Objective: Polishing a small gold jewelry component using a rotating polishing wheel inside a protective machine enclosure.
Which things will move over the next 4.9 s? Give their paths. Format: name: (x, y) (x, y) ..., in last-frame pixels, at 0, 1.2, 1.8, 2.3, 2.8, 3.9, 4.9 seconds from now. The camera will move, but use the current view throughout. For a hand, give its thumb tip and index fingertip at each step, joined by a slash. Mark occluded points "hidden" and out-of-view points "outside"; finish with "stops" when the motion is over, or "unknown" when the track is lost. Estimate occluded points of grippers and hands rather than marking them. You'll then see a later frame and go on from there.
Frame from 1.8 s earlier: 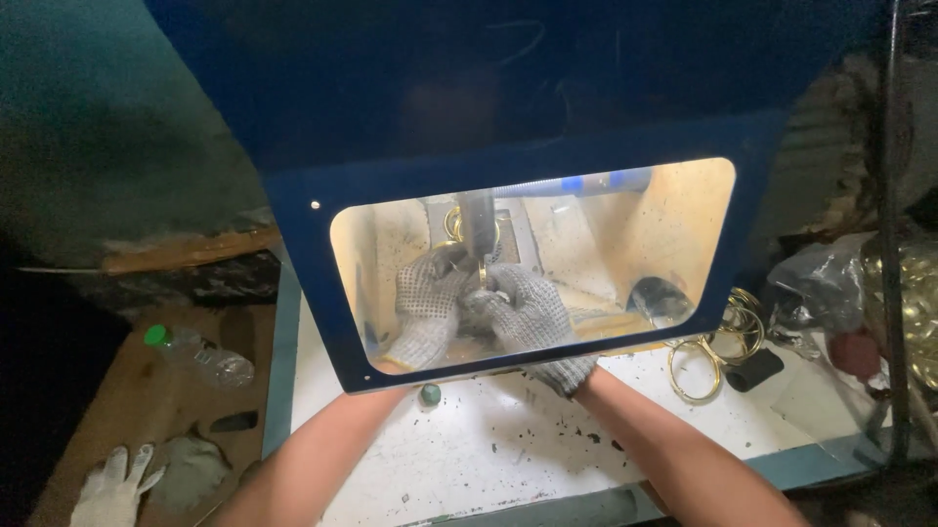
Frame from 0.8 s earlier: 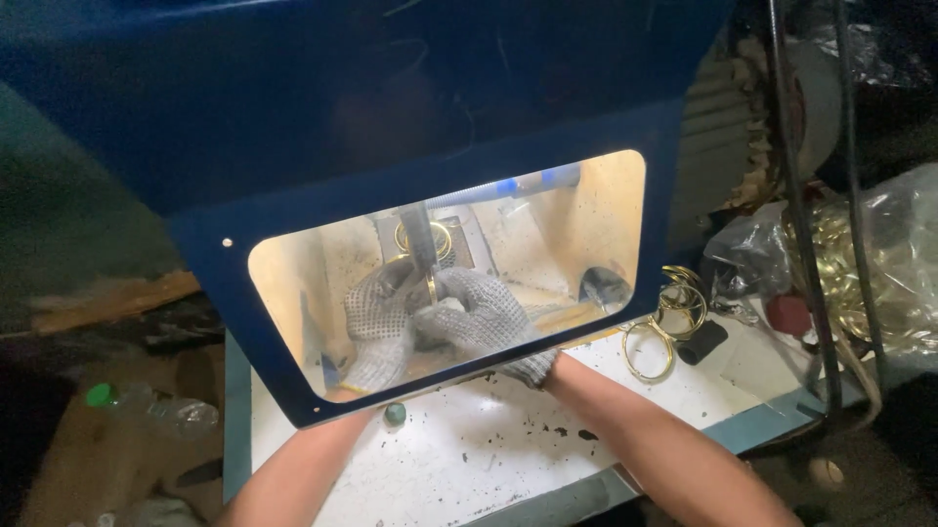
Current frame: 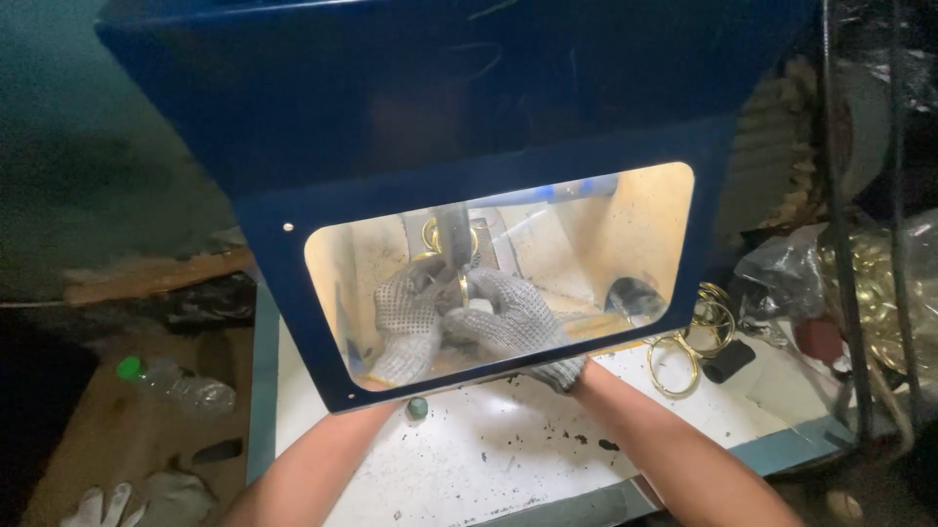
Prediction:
gold bangle: (465, 288) (469, 285) (468, 290) (466, 289) (465, 280) (435, 260) (443, 267)
left hand: (462, 275)/(460, 263) (448, 281)/(442, 274) (450, 282)/(448, 274) (448, 279)/(449, 274) (455, 267)/(449, 274) (418, 290)/(423, 275) (386, 302)/(409, 277)
right hand: (435, 308)/(439, 288) (449, 302)/(450, 293) (447, 314)/(444, 289) (453, 309)/(448, 296) (443, 296)/(447, 292) (419, 412)/(424, 393) (462, 434)/(454, 406)

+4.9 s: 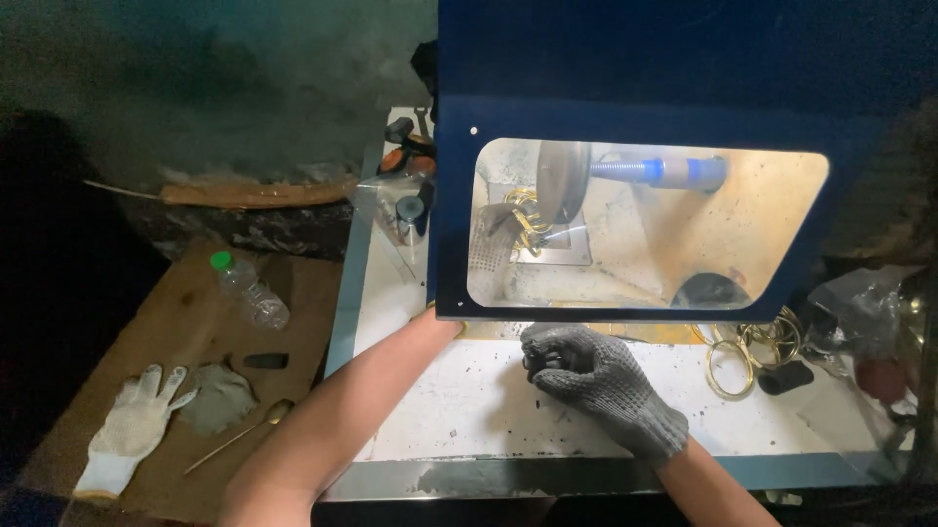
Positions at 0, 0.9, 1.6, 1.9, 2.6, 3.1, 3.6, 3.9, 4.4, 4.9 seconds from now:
gold bangle: (528, 231) (524, 233) (526, 232) (532, 231) (535, 231) (535, 232) (541, 231) (551, 232) (554, 235) (549, 228)
left hand: (469, 252)/(493, 235) (468, 239)/(498, 221) (487, 234)/(510, 211) (493, 228)/(517, 216) (480, 286)/(494, 277) (508, 261)/(515, 256) (534, 238)/(531, 235) (547, 232)/(536, 229) (548, 237)/(536, 227) (537, 220)/(536, 209)
right hand: (533, 376)/(527, 352) (547, 418)/(544, 377) (500, 385)/(490, 390) (502, 394)/(500, 388) (537, 383)/(530, 377) (585, 361)/(572, 344) (527, 274)/(542, 230) (541, 246)/(547, 252) (552, 241)/(555, 233) (548, 245)/(548, 240)

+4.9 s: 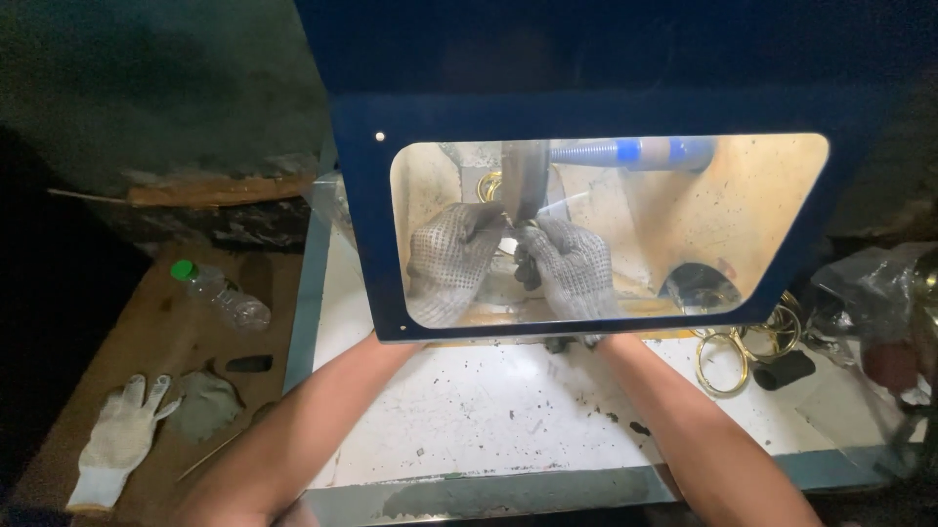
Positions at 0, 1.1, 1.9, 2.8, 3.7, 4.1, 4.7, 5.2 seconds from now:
gold bangle: (517, 225) (516, 239) (524, 249) stops
left hand: (504, 217)/(503, 205) (490, 204)/(516, 227) (497, 239)/(501, 223) (509, 231)/(512, 221) (515, 234)/(510, 219) (513, 242)/(507, 227) (500, 250)/(497, 236) (502, 251)/(506, 227)
right hand: (514, 246)/(517, 239) (493, 261)/(499, 272) (491, 267)/(496, 260) (493, 267)/(502, 266) (492, 283)/(507, 269) (498, 272)/(508, 269) stops

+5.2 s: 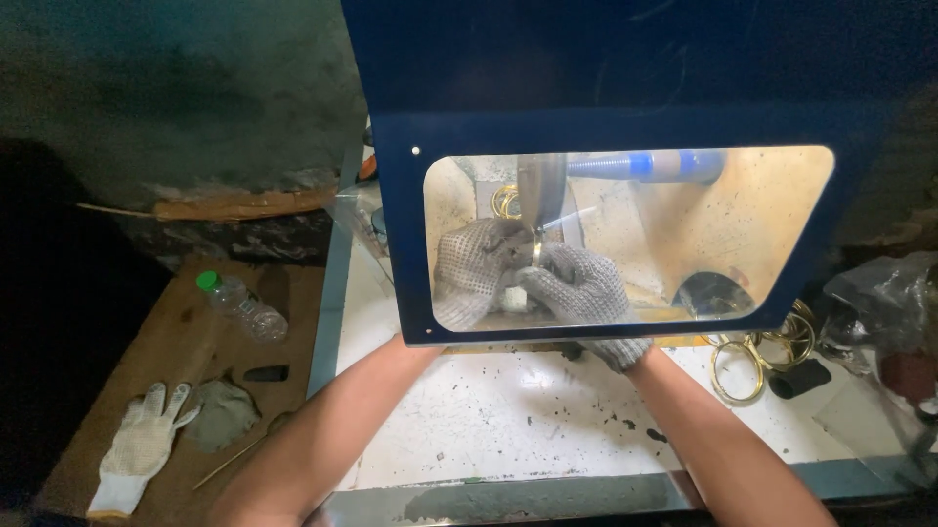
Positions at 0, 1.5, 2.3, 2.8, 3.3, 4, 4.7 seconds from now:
left hand: (513, 255)/(517, 232) (520, 240)/(514, 227) (529, 233)/(524, 226) (529, 233)/(519, 223) (523, 242)/(519, 223) (524, 244)/(524, 224) (533, 237)/(529, 225)
right hand: (514, 272)/(523, 278) (498, 286)/(514, 260) (504, 273)/(511, 267) (504, 278)/(511, 269) (514, 262)/(516, 273) (519, 254)/(526, 281) (526, 251)/(526, 274)

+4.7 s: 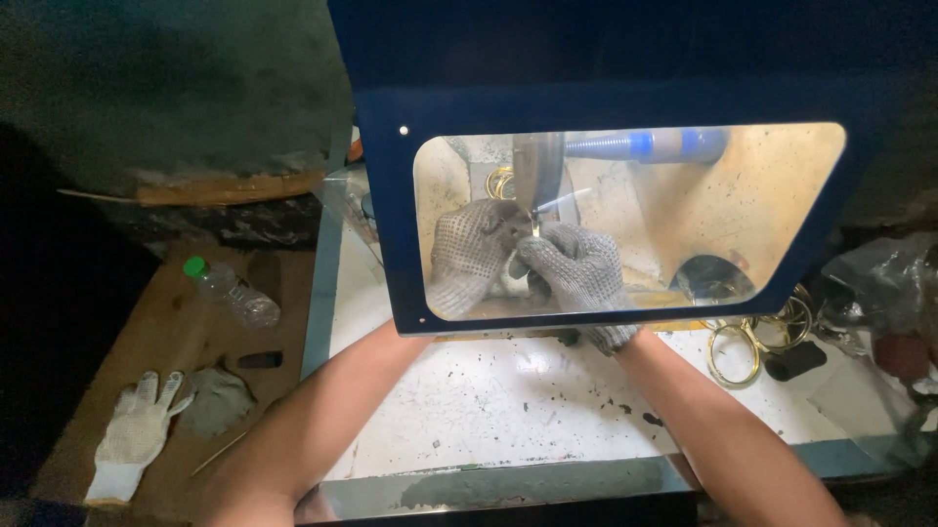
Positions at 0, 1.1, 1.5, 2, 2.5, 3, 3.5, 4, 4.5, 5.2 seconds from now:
left hand: (526, 221)/(521, 210) (512, 229)/(507, 217) (506, 235)/(503, 227) (505, 231)/(501, 226) (505, 234)/(501, 228) (505, 232)/(502, 225) stops
right hand: (518, 237)/(519, 261) (500, 251)/(509, 241) (505, 244)/(510, 243) (500, 259)/(516, 246) (500, 260)/(513, 244) (513, 263)/(519, 246) (510, 262)/(515, 255) (509, 268)/(519, 250) (501, 269)/(511, 247) (497, 266)/(510, 240)

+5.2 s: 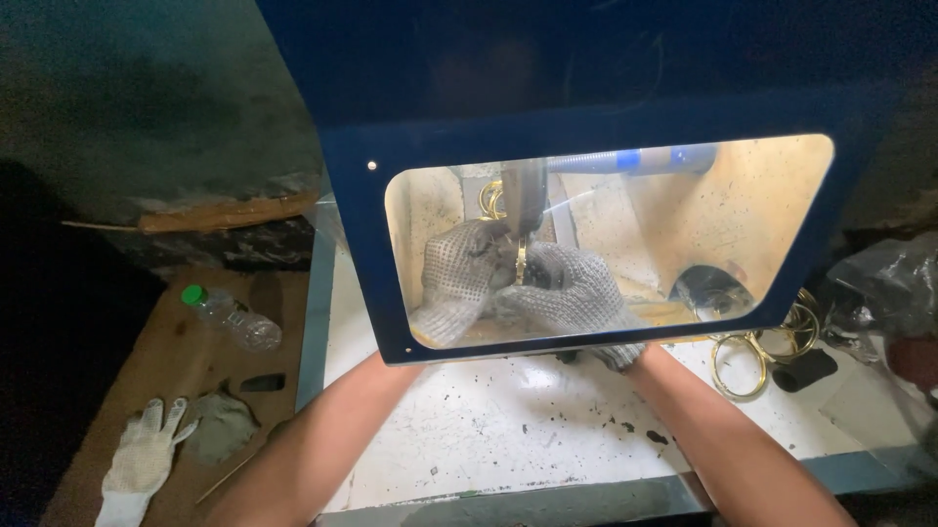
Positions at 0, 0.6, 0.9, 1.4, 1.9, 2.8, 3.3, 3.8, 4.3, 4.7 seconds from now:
gold bangle: (520, 262) (524, 262) (518, 261) (519, 251) (519, 239) (515, 238) (528, 250) (521, 238) (512, 236) (526, 257)
left hand: (501, 245)/(502, 237) (507, 239)/(497, 236) (506, 241)/(503, 230) (504, 238)/(498, 218) (514, 238)/(515, 224) (510, 230)/(505, 209) (510, 252)/(508, 229) (518, 232)/(514, 232) (511, 229)/(506, 211) (504, 277)/(505, 256)
right hand: (491, 286)/(504, 259) (497, 281)/(516, 261) (501, 283)/(515, 264) (519, 280)/(525, 257) (515, 249)/(520, 243) (498, 244)/(510, 253) (527, 260)/(531, 240) (530, 244)/(528, 234) (507, 246)/(517, 238) (536, 265)/(546, 232)

